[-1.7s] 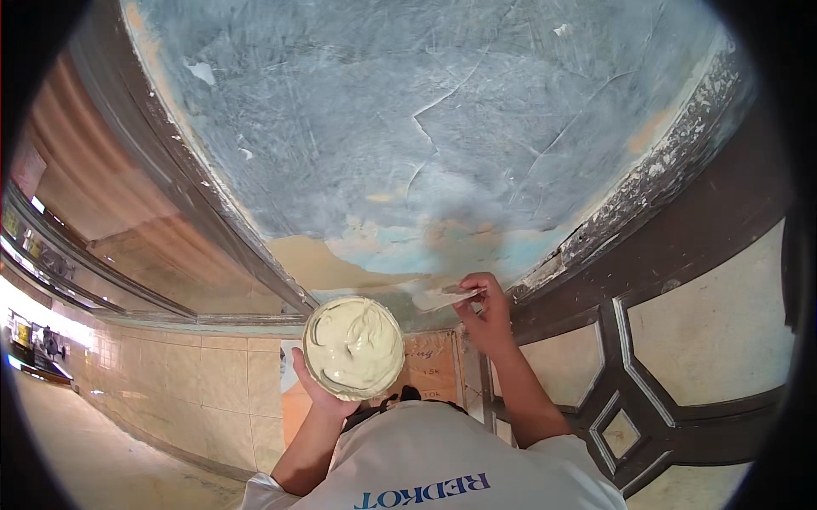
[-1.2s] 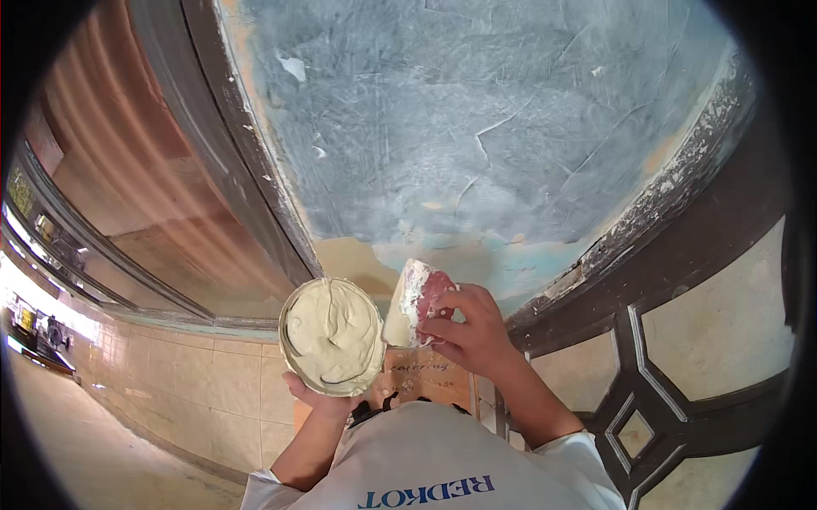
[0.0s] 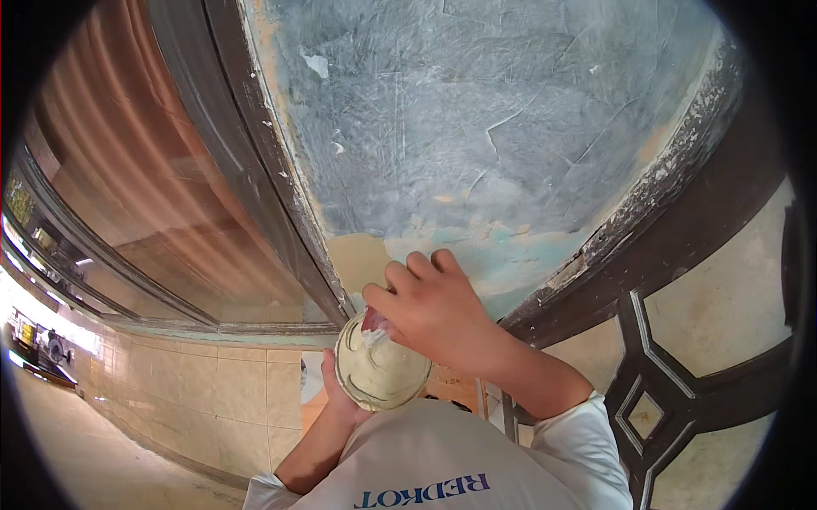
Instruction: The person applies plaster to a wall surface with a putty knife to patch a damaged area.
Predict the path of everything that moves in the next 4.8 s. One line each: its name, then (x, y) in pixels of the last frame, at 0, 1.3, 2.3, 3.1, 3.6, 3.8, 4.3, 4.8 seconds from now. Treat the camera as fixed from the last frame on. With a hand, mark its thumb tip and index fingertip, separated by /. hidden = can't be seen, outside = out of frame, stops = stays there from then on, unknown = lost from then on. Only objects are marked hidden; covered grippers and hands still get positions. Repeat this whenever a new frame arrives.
round tub of plaster: (382, 363) (383, 352) (357, 345) (339, 364) (354, 362) (358, 361) (354, 356) (347, 354)
red putty knife: (374, 325) (407, 339) (394, 292) (439, 332) (409, 352) (404, 349) (424, 326) (451, 307)
left hand: (322, 345)/(376, 322) (327, 345)/(373, 319) (295, 332)/(346, 310) (281, 353)/(327, 332) (296, 348)/(345, 330) (301, 347)/(350, 330) (296, 345)/(341, 322) unknown
right hand: (401, 324)/(388, 305) (410, 327)/(409, 323) (427, 285)/(415, 281) (430, 317)/(412, 321) (401, 331)/(393, 335) (401, 330)/(405, 321) (422, 304)/(428, 295) (433, 288)/(420, 294)

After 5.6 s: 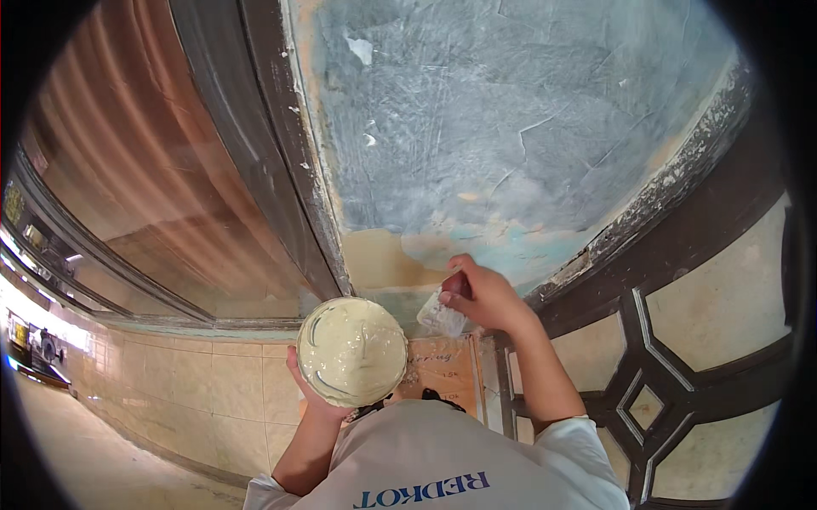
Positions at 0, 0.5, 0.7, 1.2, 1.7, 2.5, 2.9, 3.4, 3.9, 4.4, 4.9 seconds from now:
round tub of plaster: (351, 352) (334, 338) (334, 340) (342, 349) (368, 360) (383, 375) (386, 373) (379, 371) (378, 368) (359, 369) (341, 369)
red putty knife: (444, 309) (399, 290) (386, 265) (370, 277) (441, 312) (464, 295) (440, 293) (442, 295) (451, 300) (437, 315) (433, 310)
left hand: (287, 348)/(331, 317) (269, 342)/(320, 302) (268, 337)/(324, 302) (279, 333)/(329, 308) (306, 337)/(358, 320) (324, 366)/(367, 344) (328, 364)/(369, 340) (321, 360)/(363, 340) (319, 353)/(365, 334) unknown
right hand: (444, 298)/(450, 279) (412, 304)/(408, 295) (398, 298)/(386, 298) (401, 289)/(399, 274) (448, 312)/(456, 301) (470, 292)/(475, 297) (454, 292)/(447, 300) (456, 293)/(447, 301) (459, 298)/(452, 306) (447, 309)/(441, 317) (441, 309)/(436, 313)

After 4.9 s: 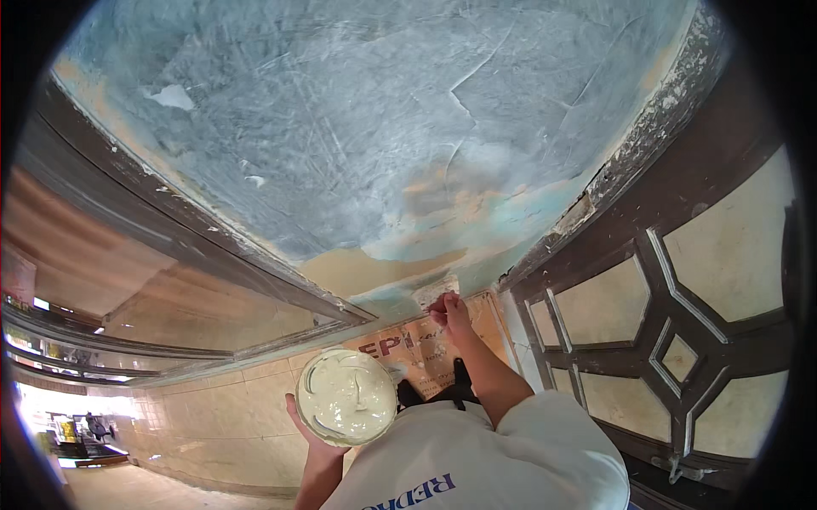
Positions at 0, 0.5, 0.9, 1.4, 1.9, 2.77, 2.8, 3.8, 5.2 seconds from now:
round tub of plaster: (346, 397) (325, 400) (316, 403) (311, 407) (315, 404) (317, 405) (318, 404) (323, 404) (395, 390)
red putty knife: (437, 292) (425, 289) (416, 304) (393, 301) (379, 300) (392, 305) (394, 307) (379, 302) (413, 281)
left hand: (287, 396)/(326, 364) (268, 393)/(308, 368) (263, 392)/(302, 370) (260, 396)/(298, 377) (262, 392)/(303, 376) (263, 393)/(307, 376) (263, 393)/(307, 376) (270, 394)/(313, 375) (333, 393)/(376, 361)
right hand: (446, 290)/(441, 295) (433, 291)/(428, 295) (423, 303)/(420, 309) (399, 303)/(397, 308) (384, 299)/(384, 301) (396, 302)/(397, 303) (396, 305)/(396, 307) (392, 300)/(392, 305) (428, 280)/(433, 283)

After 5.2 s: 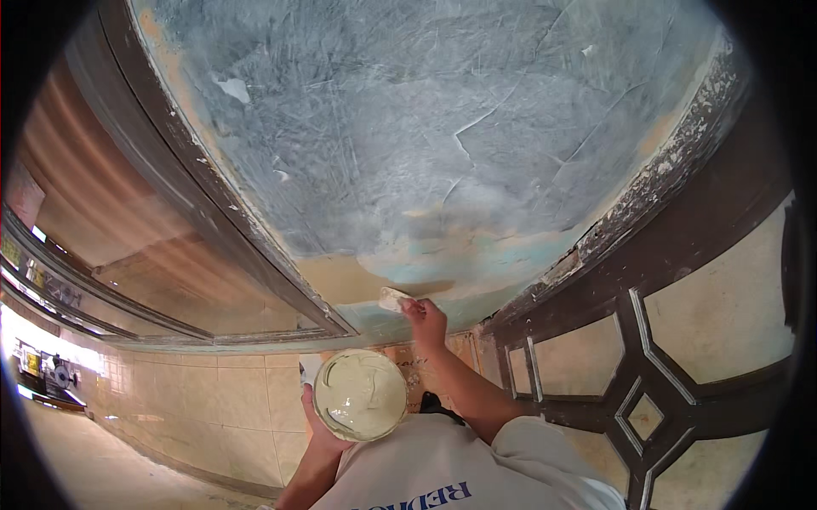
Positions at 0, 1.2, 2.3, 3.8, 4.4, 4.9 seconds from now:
round tub of plaster: (360, 395) (369, 357) (364, 387) (385, 389) (366, 381) (359, 391)
red putty knife: (398, 302) (456, 306) (398, 336) (358, 370) (387, 341) (412, 342)
left hand: (302, 386)/(348, 365) (304, 375)/(346, 325) (302, 382)/(358, 353) (318, 374)/(367, 340) (303, 374)/(354, 346) (299, 385)/(346, 361)
right hand: (412, 304)/(417, 308) (479, 334)/(472, 323) (415, 366)/(402, 359) (374, 365)/(370, 351) (422, 341)/(409, 334) (432, 340)/(430, 336)

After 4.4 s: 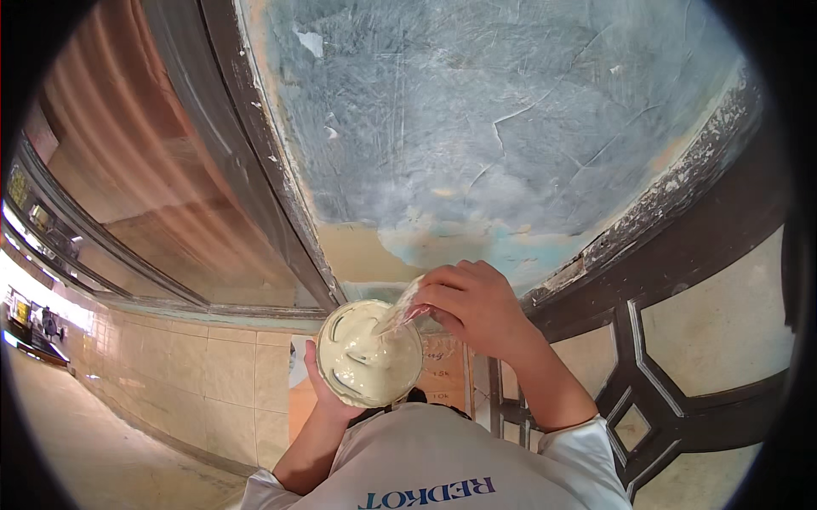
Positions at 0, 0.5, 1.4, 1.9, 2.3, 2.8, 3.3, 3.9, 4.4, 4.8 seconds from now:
round tub of plaster: (369, 353) (359, 365) (293, 364) (289, 359) (302, 358) (299, 360) (307, 359) (298, 359) (305, 355) hidden
red putty knife: (402, 309) (415, 325) (351, 250) (403, 285) (391, 286) (369, 259) (394, 294) (388, 296) (346, 249) (380, 308)
left hand: (307, 339)/(362, 318) (300, 352)/(349, 334) (242, 348)/(285, 332) (240, 337)/(284, 327) (255, 337)/(298, 329) (251, 342)/(293, 330) (258, 338)/(301, 330) (252, 348)/(289, 332) (257, 336)/(300, 327) unknown
right hand: (434, 314)/(425, 303) (434, 325)/(433, 321) (364, 253)/(357, 258) (411, 283)/(413, 287) (404, 291)/(404, 294) (380, 261)/(377, 264) (406, 298)/(403, 302) (397, 292)/(392, 299) (359, 256)/(354, 260) (387, 308)/(384, 315)

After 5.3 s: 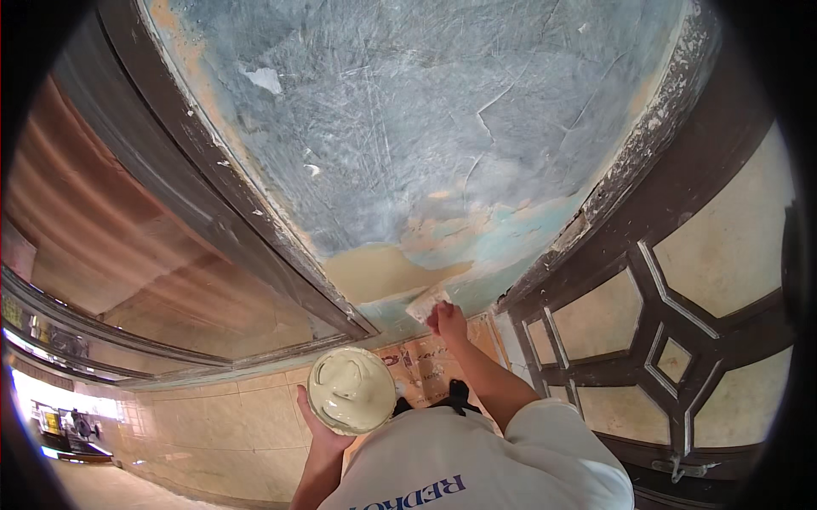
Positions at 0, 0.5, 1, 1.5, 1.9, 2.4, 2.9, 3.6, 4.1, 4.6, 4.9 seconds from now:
round tub of plaster: hidden hidden (377, 382) (407, 370) (427, 364) (422, 370) (410, 358) (350, 377) (351, 372) (350, 381) hidden
red putty knife: (429, 306) (417, 288) (449, 281) (465, 271) (473, 288) (479, 296) (471, 280) (400, 324) (370, 388) (360, 352) (363, 348)
right hand: (432, 300)/(431, 307) (424, 285)/(426, 288) (450, 281)/(457, 284) (463, 274)/(472, 276) (478, 283)/(487, 286) (490, 294)/(491, 297) (490, 292)/(496, 280) (434, 342)/(425, 343) (384, 373)/(371, 366) (396, 339)/(384, 335) (400, 336)/(386, 336)

